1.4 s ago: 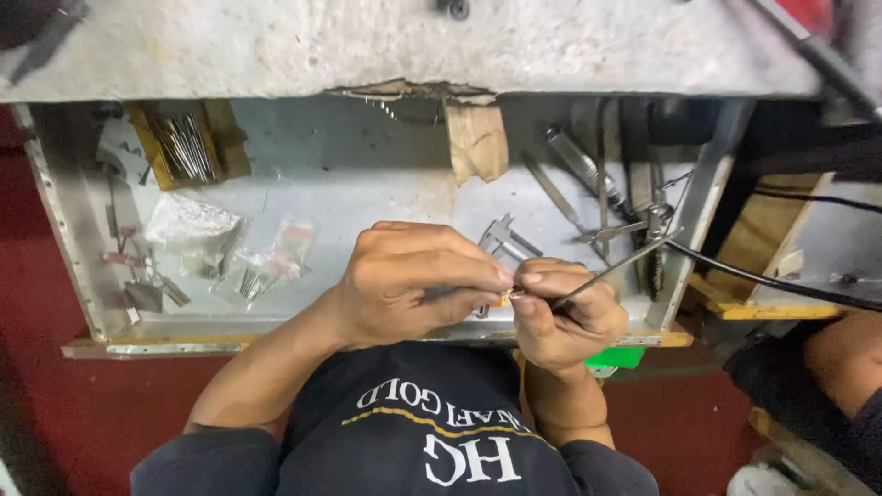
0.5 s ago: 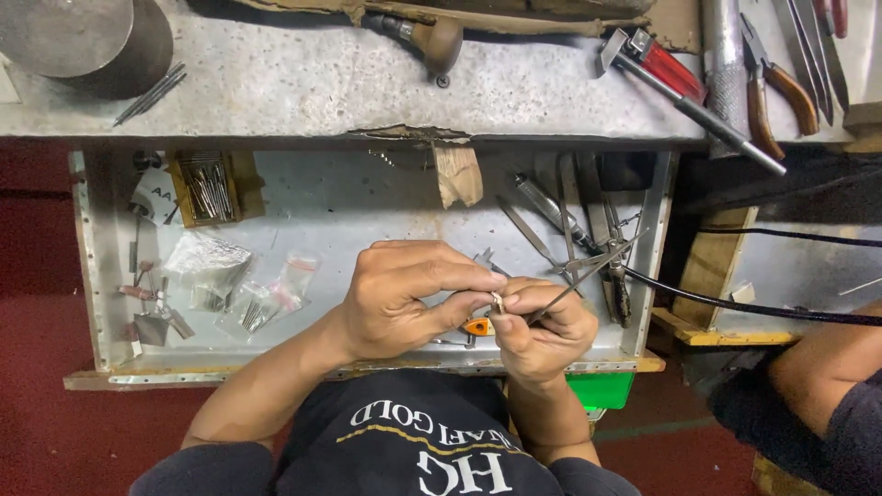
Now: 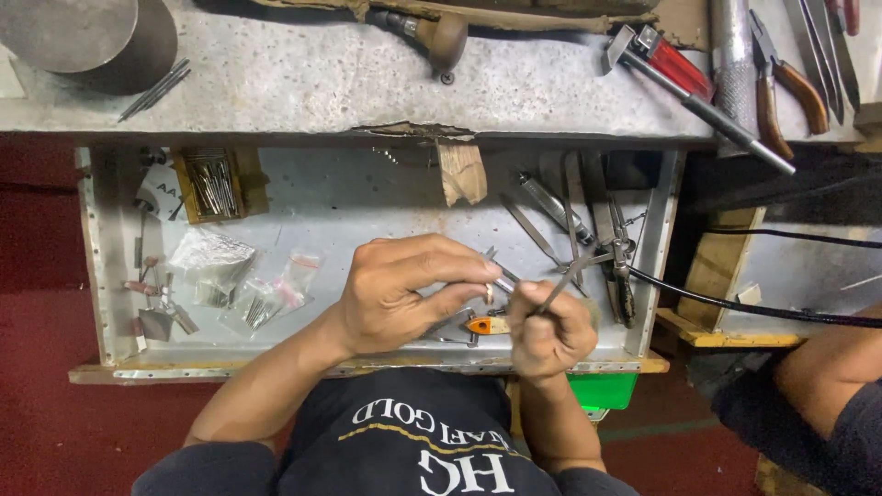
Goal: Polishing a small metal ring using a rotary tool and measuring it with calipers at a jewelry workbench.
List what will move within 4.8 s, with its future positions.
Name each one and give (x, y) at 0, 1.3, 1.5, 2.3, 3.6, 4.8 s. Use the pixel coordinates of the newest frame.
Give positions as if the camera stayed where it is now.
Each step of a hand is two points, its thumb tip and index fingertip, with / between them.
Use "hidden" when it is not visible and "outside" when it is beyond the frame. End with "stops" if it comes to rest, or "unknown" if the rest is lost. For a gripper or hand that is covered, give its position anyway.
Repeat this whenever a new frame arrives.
small gold ring: (489, 292) (461, 397) (456, 414) (385, 410) (387, 350) hidden
silver rotary tool handpiece: (553, 207) (553, 207) (553, 207) (534, 188) (524, 320) (527, 311)
thin metal needle file: (565, 280) (488, 260) stops
left hand: (485, 285)/(497, 274) (473, 413)/(453, 340) (467, 427)/(446, 358) (387, 420)/(372, 411) (382, 362)/(378, 337) (506, 332)/(500, 336)
right hand: (528, 310)/(520, 292) (519, 291)/(540, 272) (528, 281)/(545, 262) (537, 210)/(551, 193) (508, 346)/(516, 319) (619, 297)/(633, 282)

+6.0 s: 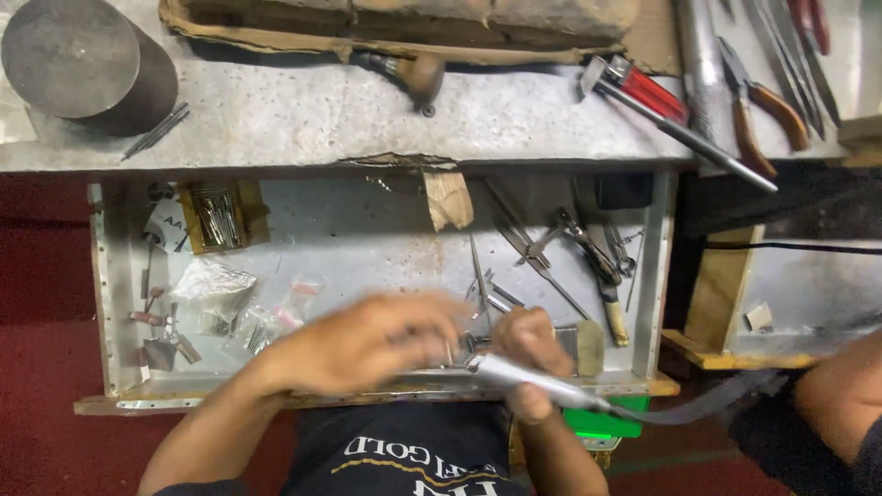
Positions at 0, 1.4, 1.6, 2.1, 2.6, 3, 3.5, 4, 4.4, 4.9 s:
small gold ring: hidden (427, 204) (424, 206) (425, 204) (411, 195) (414, 197) (421, 204) (421, 203) (421, 203) (415, 190)
silver rotary tool handpiece: (535, 384) (506, 256) (509, 264) (505, 265) (510, 280) (512, 280) (511, 269) (510, 269) (508, 270) (507, 276)
left hand: (441, 348)/(450, 359) (418, 211)/(415, 195) (420, 212)/(413, 193) (420, 213)/(415, 192) (424, 204)/(409, 189) (424, 206)/(413, 193) (425, 218)/(397, 189) (425, 217)/(386, 176) (424, 218)/(387, 177) (407, 192)/(409, 180)
right hand: (531, 389)/(523, 337) (477, 257)/(489, 218) (482, 269)/(504, 224) (475, 275)/(492, 227) (484, 292)/(489, 245) (484, 285)/(487, 244) (483, 266)/(501, 242) (483, 264)/(501, 244) (483, 265)/(501, 247) (475, 271)/(485, 251)

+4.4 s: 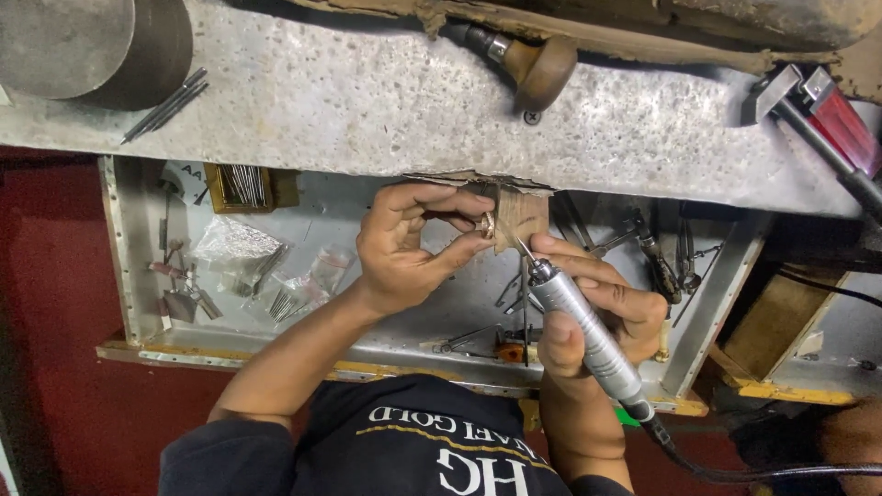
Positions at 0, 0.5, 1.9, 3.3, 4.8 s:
left hand: (488, 242)/(450, 187) (474, 213)/(480, 201) (487, 207)/(489, 219) (491, 204)/(487, 213) (485, 205)/(484, 214)
right hand: (555, 324)/(577, 295) (541, 322)/(555, 293) (524, 327)/(547, 282) stops

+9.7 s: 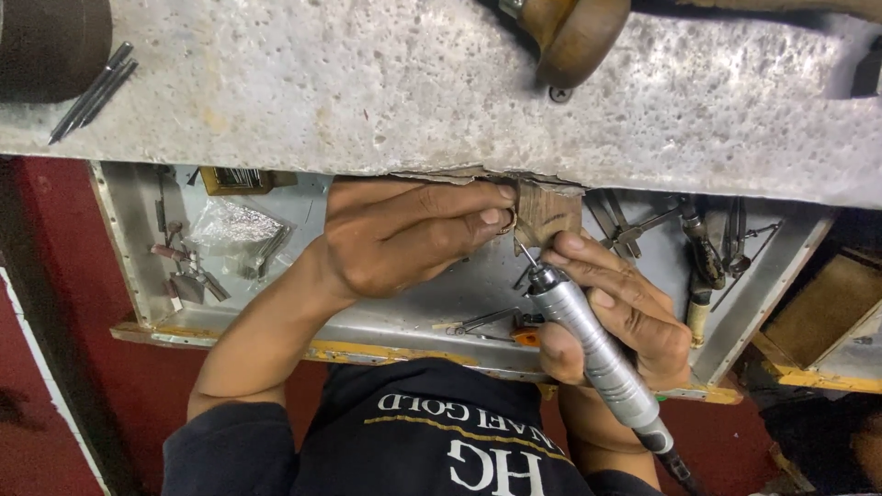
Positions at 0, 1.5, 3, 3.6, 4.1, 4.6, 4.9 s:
small gold ring: (510, 219) (508, 220) (509, 221) (507, 222) (507, 223) (543, 358) (565, 417)
silver rotary tool handpiece: (597, 351) (594, 352) (594, 352) (593, 353) (597, 352) (636, 389) (681, 428)
left hand: (502, 208)/(495, 226) (499, 217)/(494, 227) (499, 217)/(494, 227) (497, 217)/(495, 230) (497, 219)/(491, 232) (542, 371)/(530, 376) (582, 449)/(566, 427)
right hand: (541, 347)/(585, 298) (543, 347)/(570, 300) (548, 333)/(577, 294) (543, 343)/(576, 303) (547, 356)/(578, 304) (526, 365)/(603, 356) (593, 379)/(676, 395)

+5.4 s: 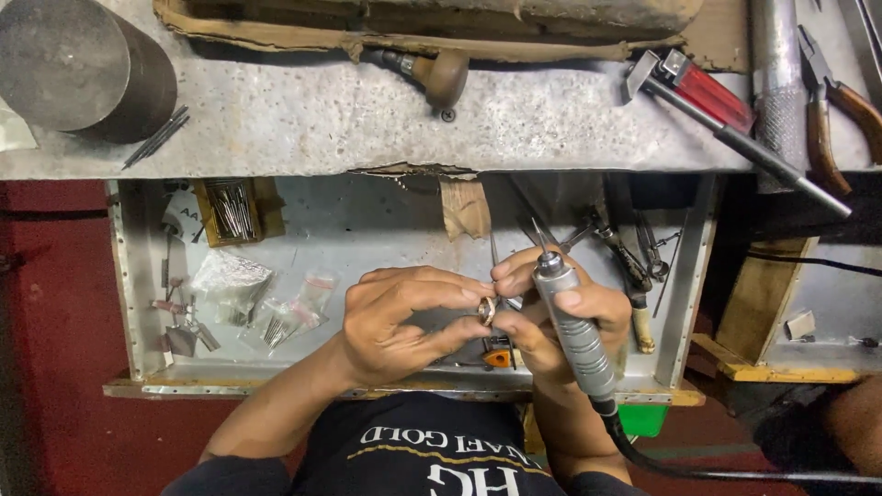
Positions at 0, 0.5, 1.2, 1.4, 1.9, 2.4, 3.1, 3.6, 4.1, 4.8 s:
small gold ring: (487, 310) (481, 301) (474, 296) (475, 296) (479, 288) (481, 287) (433, 205) (429, 203) stops
silver rotary tool handpiece: (576, 331) (568, 330) (549, 321) (550, 321) (553, 319) (551, 314) (500, 313) (492, 305) (492, 307) (483, 302)
left hand: (491, 317)/(479, 295) (468, 292)/(477, 287) (465, 282)/(446, 259) (468, 282)/(450, 260) (466, 291)/(482, 287) (475, 299)/(476, 284) (438, 220)/(429, 202) (431, 221)/(424, 204) stops
right hand: (496, 326)/(569, 305) (499, 315)/(547, 299) (470, 318)/(536, 302) (468, 317)/(536, 302) (479, 311)/(543, 298) (492, 303)/(542, 291) (468, 319)/(504, 272) (458, 305)/(490, 271) (461, 305)/(496, 274) (458, 306)/(492, 266)

